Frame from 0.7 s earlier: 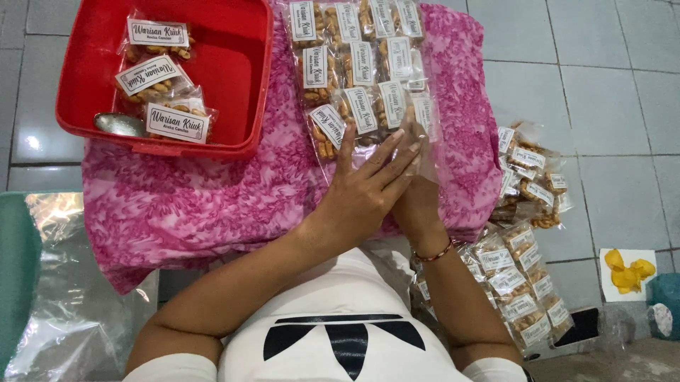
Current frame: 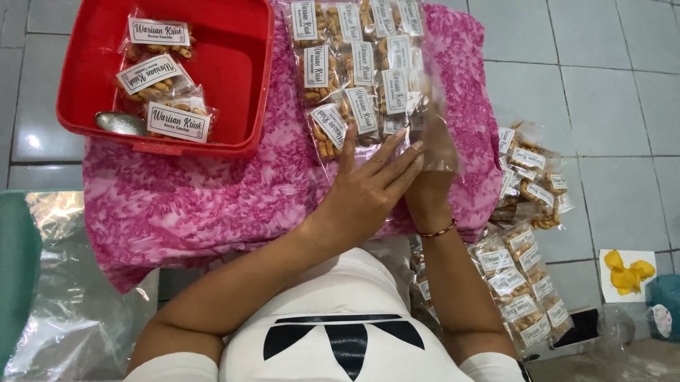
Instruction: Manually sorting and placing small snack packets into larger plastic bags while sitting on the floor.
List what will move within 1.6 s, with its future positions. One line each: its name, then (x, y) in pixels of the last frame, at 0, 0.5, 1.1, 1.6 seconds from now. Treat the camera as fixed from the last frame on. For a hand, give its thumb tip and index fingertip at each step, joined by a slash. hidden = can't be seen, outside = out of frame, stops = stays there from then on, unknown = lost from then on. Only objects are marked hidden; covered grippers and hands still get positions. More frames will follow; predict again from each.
small labeled snack packet: (398, 92) (402, 98) (406, 108) (406, 108)
left hand: (395, 182)/(420, 158) (394, 183)/(421, 156) (395, 198)/(414, 166) (418, 209)/(417, 164)
right hand: (409, 128)/(425, 98) (386, 159)/(392, 122) (386, 161)/(366, 136) (372, 159)/(371, 125)

